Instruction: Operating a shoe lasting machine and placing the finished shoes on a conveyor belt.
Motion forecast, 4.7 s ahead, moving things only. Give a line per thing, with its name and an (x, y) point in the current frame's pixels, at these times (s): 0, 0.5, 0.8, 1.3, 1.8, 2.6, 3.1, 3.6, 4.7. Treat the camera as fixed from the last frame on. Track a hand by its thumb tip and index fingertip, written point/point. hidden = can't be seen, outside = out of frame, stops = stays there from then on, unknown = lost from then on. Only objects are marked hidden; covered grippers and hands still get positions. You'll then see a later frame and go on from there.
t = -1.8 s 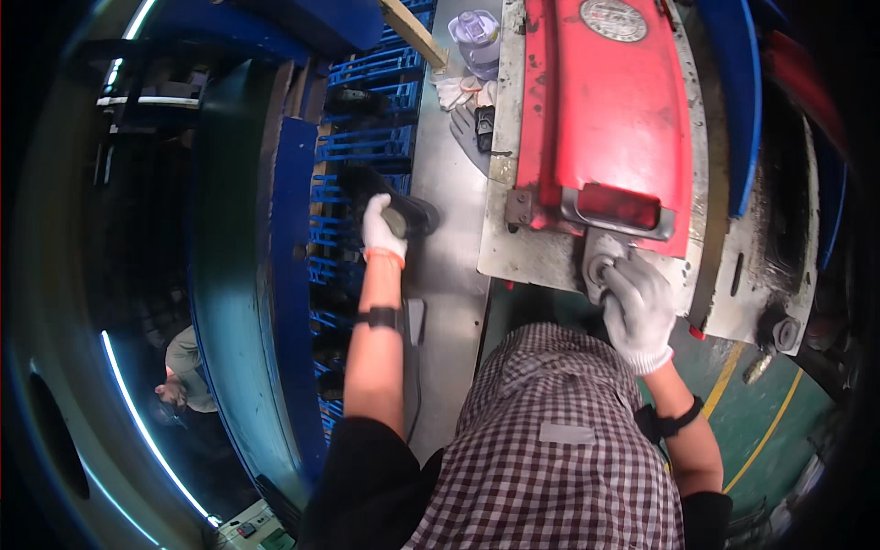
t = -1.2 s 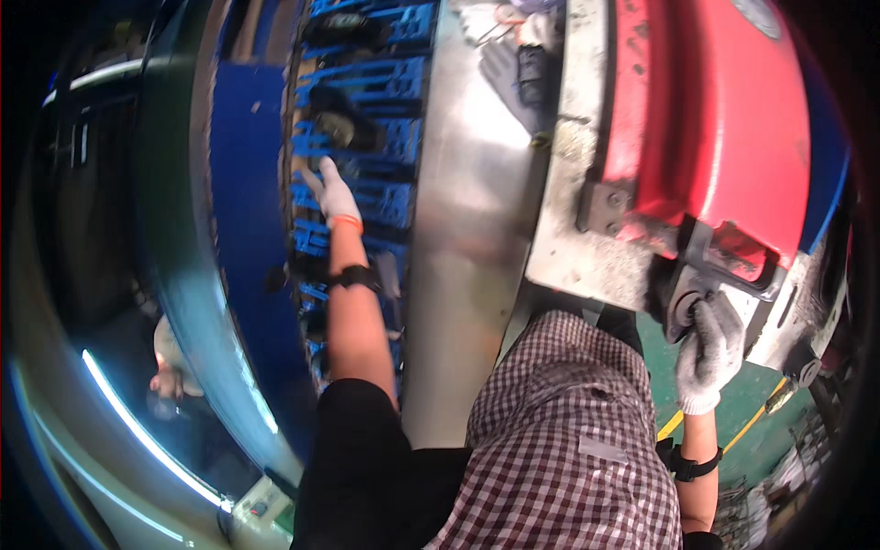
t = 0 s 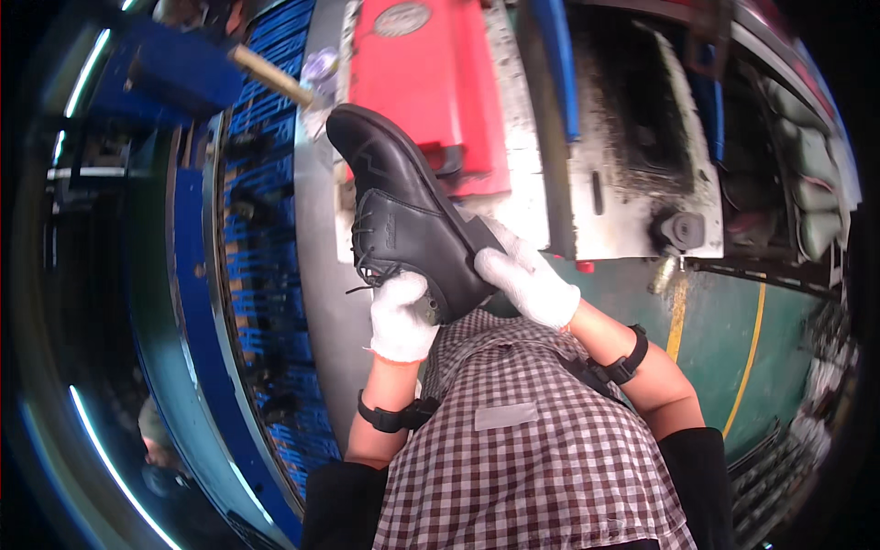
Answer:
black leather shoe on a last: (408, 213) (662, 114) (652, 89) (654, 85) (649, 91) (662, 133) (648, 132) (653, 127) hidden
red press lid with a white round badge: (685, 18) (685, 18) (685, 18) (736, 9) (740, 20) (754, 73) (762, 79) (748, 69) (656, 82)
left hand: (411, 282)/(420, 229) (582, 116)/(489, 41) unknown
right hand: (477, 259)/(452, 217) (662, 152)/(670, 120) (643, 132)/(649, 100) (649, 138)/(655, 103) (644, 129)/(651, 95) (678, 112)/(677, 94) (643, 133)/(653, 98) (641, 143)/(661, 95) (691, 274)/(675, 268)

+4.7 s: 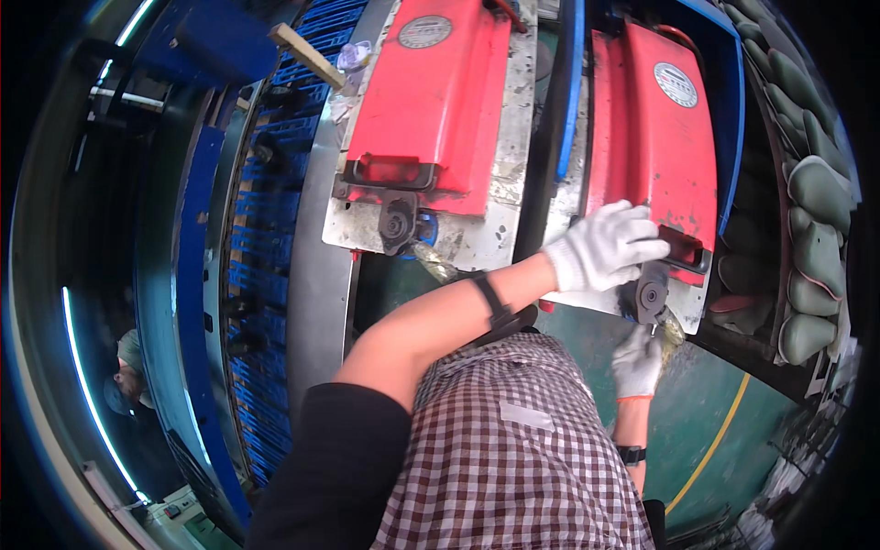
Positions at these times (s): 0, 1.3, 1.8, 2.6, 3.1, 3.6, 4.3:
black leather shoe on a last: hidden (403, 133) (401, 150) (283, 235) (289, 225) (282, 231) (260, 179)
red press lid with a grey round badge: (424, 96) (466, 42) (558, 23) stops
left hand: (639, 268)/(659, 250) (319, 36)/outside (274, 172)/(282, 155) (251, 220)/(276, 205) (247, 230)/(276, 222) (255, 247)/(280, 228) (267, 185)/(244, 195)
right hand: (657, 329)/(642, 319) (397, 138)/(424, 110) (442, 157)/(426, 151) (314, 216)/(303, 226) (325, 222)/(284, 239) (304, 229)/(300, 244) (422, 216)/(421, 204)

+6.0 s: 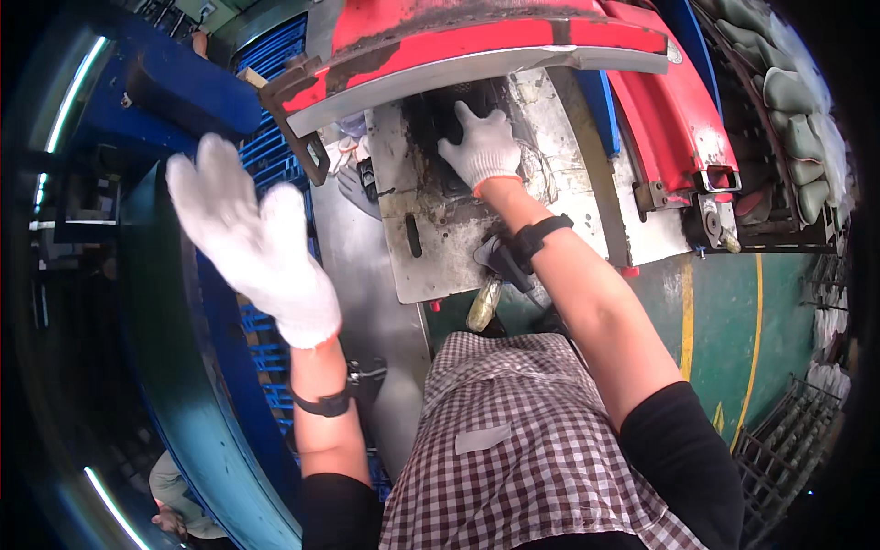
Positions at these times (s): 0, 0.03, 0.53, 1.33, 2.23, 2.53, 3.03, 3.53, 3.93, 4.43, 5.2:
red press lid with a grey round badge: (467, 34) (467, 34) (503, 26) (478, 105) (543, 86) stops
metal cam latch with a taped handle: (498, 256) (498, 256) (498, 256) (521, 252) (507, 248) stops
left hand: (294, 185)/(190, 165) (298, 153)/(185, 129) outside (522, 211)/(503, 203) (667, 230)/(675, 204) (645, 210)/(658, 190) (699, 197)/(704, 187) (702, 195)/(699, 188) (694, 185)/(691, 178) (695, 179)/(691, 169) (701, 180)/(703, 169)
right hand: (446, 145)/(462, 107) (448, 143)/(464, 107) (461, 145)/(492, 107) (490, 291)/(472, 301) (709, 217)/(708, 223) (712, 211)/(708, 219) (709, 221)/(702, 228) (709, 216)/(701, 224) (712, 210)/(701, 217) (712, 204)/(703, 207) (719, 204)/(709, 206)

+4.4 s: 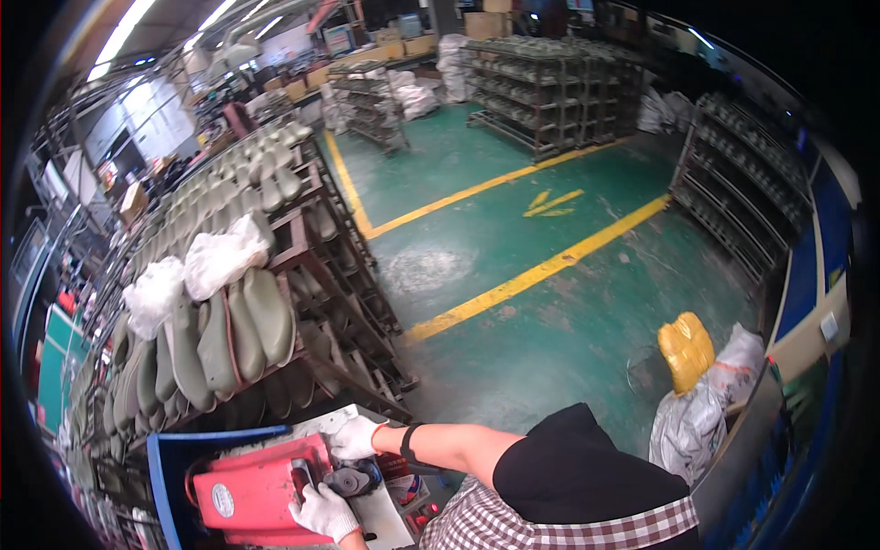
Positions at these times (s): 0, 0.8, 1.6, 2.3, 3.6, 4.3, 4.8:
black leather shoe on a last: hidden hidden (267, 497) outside hidden hidden hidden
red press lid with a white round badge: (259, 492) (259, 492) (170, 464) (153, 475) stops
left hand: (320, 487)/(313, 493) (318, 489)/(308, 485) (169, 507)/(139, 497) outside outside outside unknown
right hand: (333, 452)/(341, 448) (330, 451)/(337, 449) (297, 497)/(271, 477) outside outside outside outside

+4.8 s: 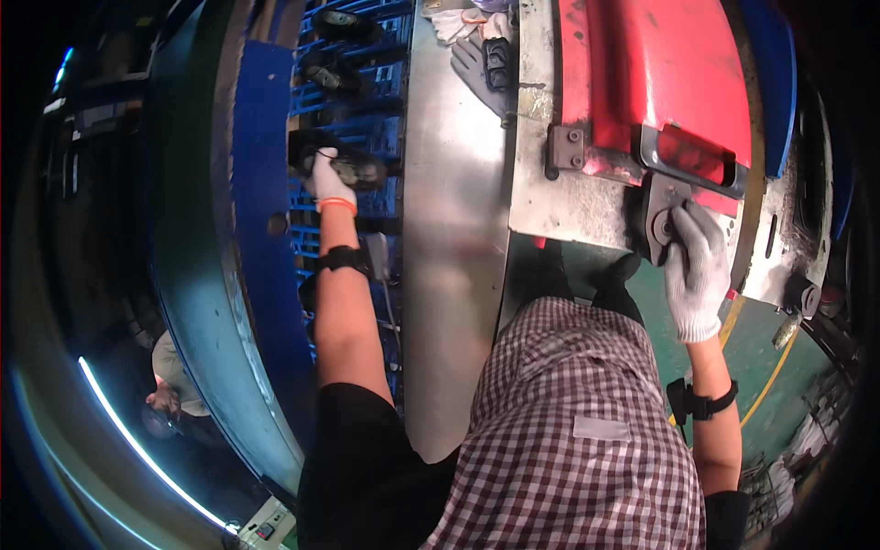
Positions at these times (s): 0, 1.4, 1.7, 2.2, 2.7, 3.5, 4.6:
black leather shoe on a last: (337, 161) (286, 64) stops
black leather shoe on a last: hidden (417, 266) (723, 221) (828, 161) (819, 155) hidden hidden
left hand: (332, 149)/(316, 151) (405, 314)/(416, 258) (717, 336)/(668, 195) unknown
right hand: (680, 246)/(675, 211) (672, 270)/(670, 234) (728, 342)/(751, 228) (811, 190)/(824, 166) (807, 192)/(819, 162) (798, 192)/(810, 171) (795, 332)/(791, 318)

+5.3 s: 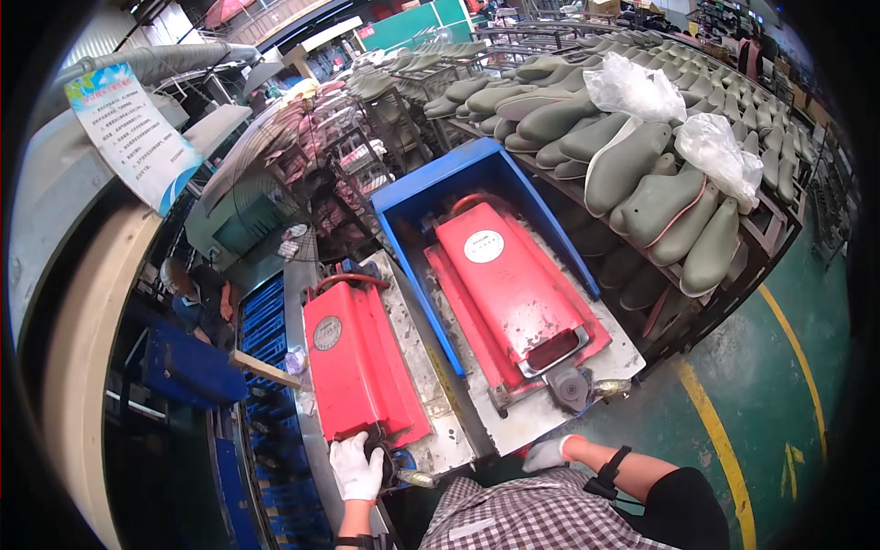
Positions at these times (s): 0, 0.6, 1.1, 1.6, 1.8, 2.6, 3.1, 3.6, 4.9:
black leather shoe on a last: hidden hidden hidden (350, 400) (355, 372) (320, 474) (313, 482) (302, 504) (275, 476)
red press lid with a grey round badge: (355, 364) (355, 364) (347, 373) (298, 346) (261, 342) (265, 366) (265, 366) (265, 366) hidden
left hand: (378, 449)/(364, 435) (396, 436)/(382, 435) (385, 438)/(371, 433) (264, 370)/(241, 347) (256, 420)/(228, 401) (307, 486)/(308, 463) (326, 504)/(304, 476) (300, 505)/(305, 499) outside/(329, 549)
right hand: (520, 468)/(523, 464) (404, 477)/(418, 480) (376, 507)/(396, 518) (353, 403)/(356, 375) (363, 393)/(360, 366) (366, 463)/(341, 476) (361, 471)/(343, 488) (364, 477)/(355, 456) (378, 470)/(374, 461)

